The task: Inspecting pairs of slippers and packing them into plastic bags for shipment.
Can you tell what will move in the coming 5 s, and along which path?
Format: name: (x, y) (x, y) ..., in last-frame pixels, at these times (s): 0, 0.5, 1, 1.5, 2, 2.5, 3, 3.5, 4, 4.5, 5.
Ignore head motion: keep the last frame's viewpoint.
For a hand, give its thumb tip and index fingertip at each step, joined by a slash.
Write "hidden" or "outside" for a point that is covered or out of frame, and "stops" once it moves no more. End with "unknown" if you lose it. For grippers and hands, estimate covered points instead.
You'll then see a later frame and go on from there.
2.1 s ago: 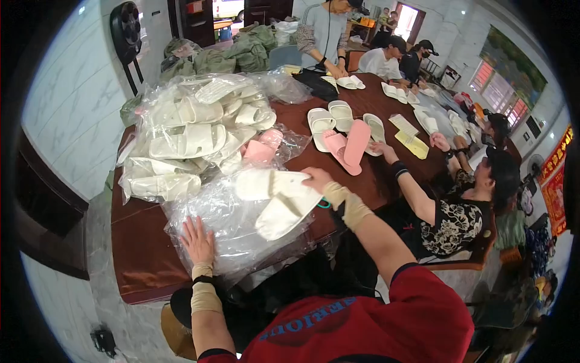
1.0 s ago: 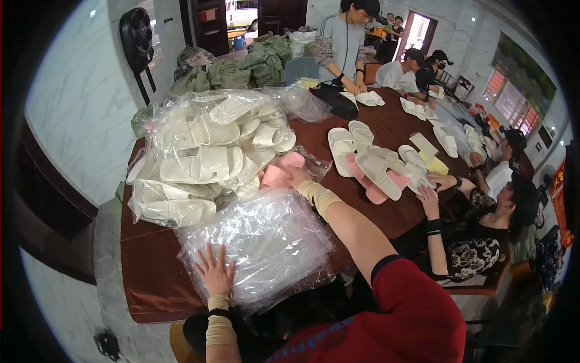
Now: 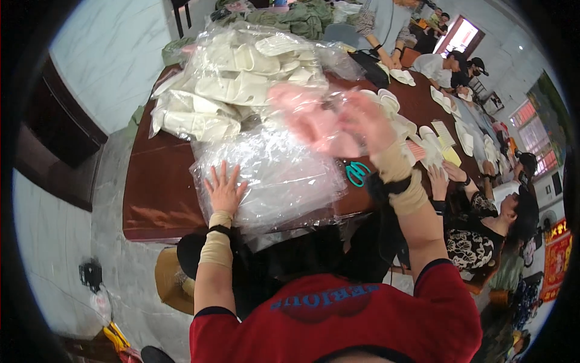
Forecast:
pair of pink slippers: (317, 120) (274, 166) (270, 170) (271, 166) (260, 168) (280, 165) (262, 171) (266, 171) (340, 141) (274, 169) (372, 126)
clear plastic bag: (319, 122) (280, 169) (275, 172) (277, 168) (259, 172) (262, 173) (263, 178) (269, 178) stops
left hand: (245, 184)/(237, 167) (238, 185)/(238, 168) (237, 186)/(237, 169) (238, 183)/(238, 167) (235, 194)/(228, 176) (227, 188)/(226, 174) (207, 179)/(207, 169) (234, 182)/(224, 166) unknown
right hand: (347, 113)/(345, 103) (330, 168)/(327, 174) (306, 167)/(306, 164) (301, 178)/(304, 166) (292, 170)/(289, 156) (306, 171)/(306, 158) (297, 168)/(292, 153) (297, 170)/(295, 155) (372, 146)/(371, 133) (301, 173)/(302, 165) (361, 115)/(363, 102)

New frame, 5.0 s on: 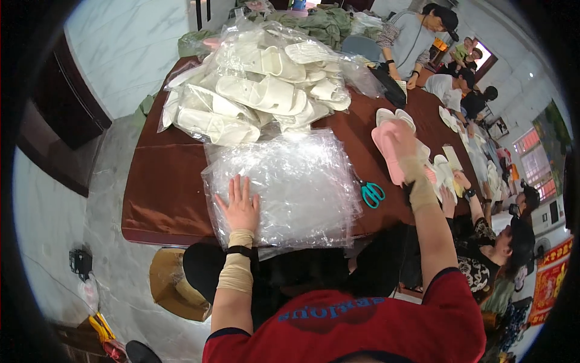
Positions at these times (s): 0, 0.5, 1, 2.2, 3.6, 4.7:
pair of pink slippers: (391, 148) (379, 157) stops
pair of white slippers: (261, 94) (267, 99) (327, 127) (301, 189) (286, 190) (412, 152)
clear plastic bag: (261, 94) (267, 99) (329, 120) (305, 189) (286, 192) (283, 193)
right hand: (384, 136)/(387, 123) (273, 107)/(267, 103) (343, 89)/(347, 88) (348, 181)/(346, 176) (325, 185)/(324, 177) (439, 173)/(443, 167)

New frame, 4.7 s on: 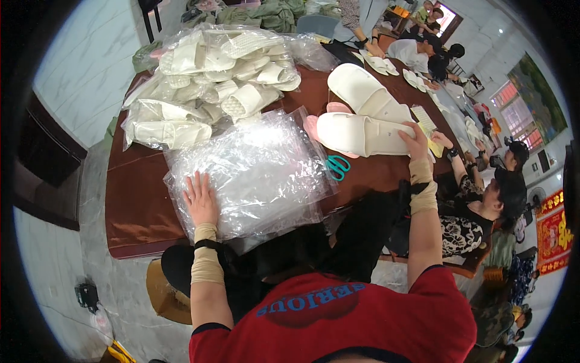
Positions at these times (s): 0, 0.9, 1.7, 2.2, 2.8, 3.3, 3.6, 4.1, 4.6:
pair of white slippers: (365, 116) (258, 170) (258, 170) (258, 170) (258, 170) (258, 170) (255, 170) (270, 173) (268, 163)
teal-handled scissors: (335, 165) (335, 165) (347, 162) (255, 179) (331, 150) (339, 159) (346, 166) stops
thin clear plastic strip: hidden hidden hidden (222, 176) (132, 194) (164, 289) hidden hidden hidden
left hand: (210, 191)/(206, 174) (209, 192)/(203, 176) (221, 185)/(221, 182) (215, 175)/(212, 172) (124, 217)/(127, 213) (149, 290)/(149, 289) (134, 244)/(127, 237) (225, 184)/(218, 167) (229, 187)/(217, 165)
right hand: (399, 133)/(403, 126) (305, 156)/(306, 145) (342, 165)/(344, 158) (271, 182)/(255, 163) (327, 155)/(330, 140) (317, 152)/(315, 146) (276, 181)/(276, 176) (284, 189)/(294, 171) (290, 184)/(278, 171)

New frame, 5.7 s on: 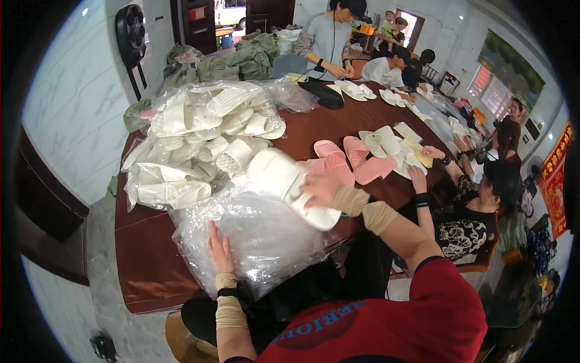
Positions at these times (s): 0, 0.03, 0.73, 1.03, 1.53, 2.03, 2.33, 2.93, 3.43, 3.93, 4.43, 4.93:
pair of white slippers: (292, 188) (301, 177) (359, 151) stops
pair of white slippers: (169, 185) (169, 185) (169, 185) (169, 185) (172, 173) (225, 211) (262, 246) (266, 242) (243, 231) stops
clear plastic bag: (169, 185) (169, 185) (169, 185) (169, 185) (173, 173) (226, 211) (257, 246) (264, 242) (246, 233) stops
left hand: (227, 237)/(211, 223) (228, 237)/(213, 223) (198, 235)/(192, 229) (159, 214)/(161, 213) (151, 183)/(152, 180) (183, 164)/(184, 156) (218, 222)/(210, 205) (220, 226)/(219, 226) (204, 240)/(187, 229) (200, 242)/(184, 234) unknown
right hand: (307, 206)/(303, 193) (311, 196)/(308, 183) (269, 253)/(258, 234) (272, 252)/(262, 233) (268, 251)/(259, 233) (264, 253)/(255, 236) (261, 243)/(255, 230) (282, 241)/(272, 237) (267, 250)/(261, 231) (269, 250)/(264, 229) (301, 221)/(303, 216) (269, 229)/(269, 231)

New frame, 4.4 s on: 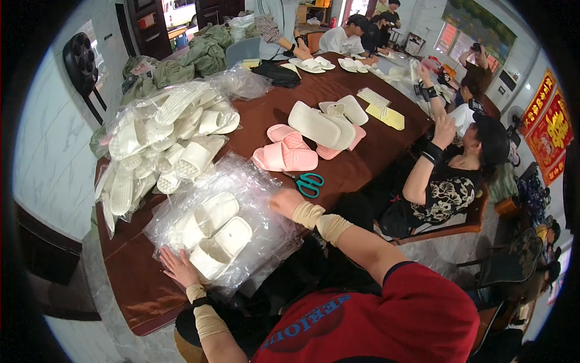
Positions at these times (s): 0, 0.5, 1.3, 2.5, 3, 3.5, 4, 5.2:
pair of white slippers: (212, 234) (212, 234) (212, 234) (213, 238) (228, 197) (227, 233) (223, 235) (256, 188)
clear plastic bag: (219, 234) (217, 236) (222, 233) (222, 235) (230, 209) (222, 239) (222, 237) (219, 228)
right hand: (270, 212)/(272, 206) (238, 227)/(239, 229) (256, 182)/(252, 185) (237, 215)/(239, 210) (264, 175)/(262, 173) (244, 212)/(246, 199) (245, 211)/(245, 200) (283, 168)/(283, 160)

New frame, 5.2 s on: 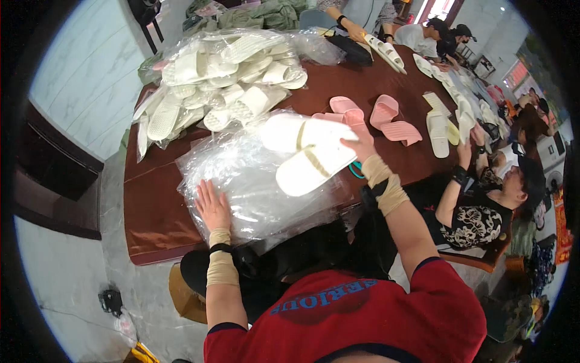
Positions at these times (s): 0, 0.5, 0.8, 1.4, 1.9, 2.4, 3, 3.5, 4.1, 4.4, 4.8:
pair of white slippers: (310, 150) (377, 88) (382, 92) stops
bagged pair of white textured slippers: (255, 103) (255, 103) (260, 100) (250, 82) (242, 189) (248, 186) (252, 189) stops
left hand: (221, 195)/(208, 181) (227, 191)/(213, 177) (227, 194)/(213, 179) (225, 193)/(211, 179) (232, 197)/(222, 188) (233, 199)/(223, 188) unknown
right hand: (343, 139)/(344, 132) (362, 99)/(366, 88) (273, 99)/(275, 89) (264, 65)/(271, 59) (315, 143)/(313, 147) (281, 156)/(285, 145) (285, 161)/(291, 166) (298, 173)/(297, 171) (284, 179)/(288, 162) (283, 179)/(284, 166) (291, 180)/(283, 160)

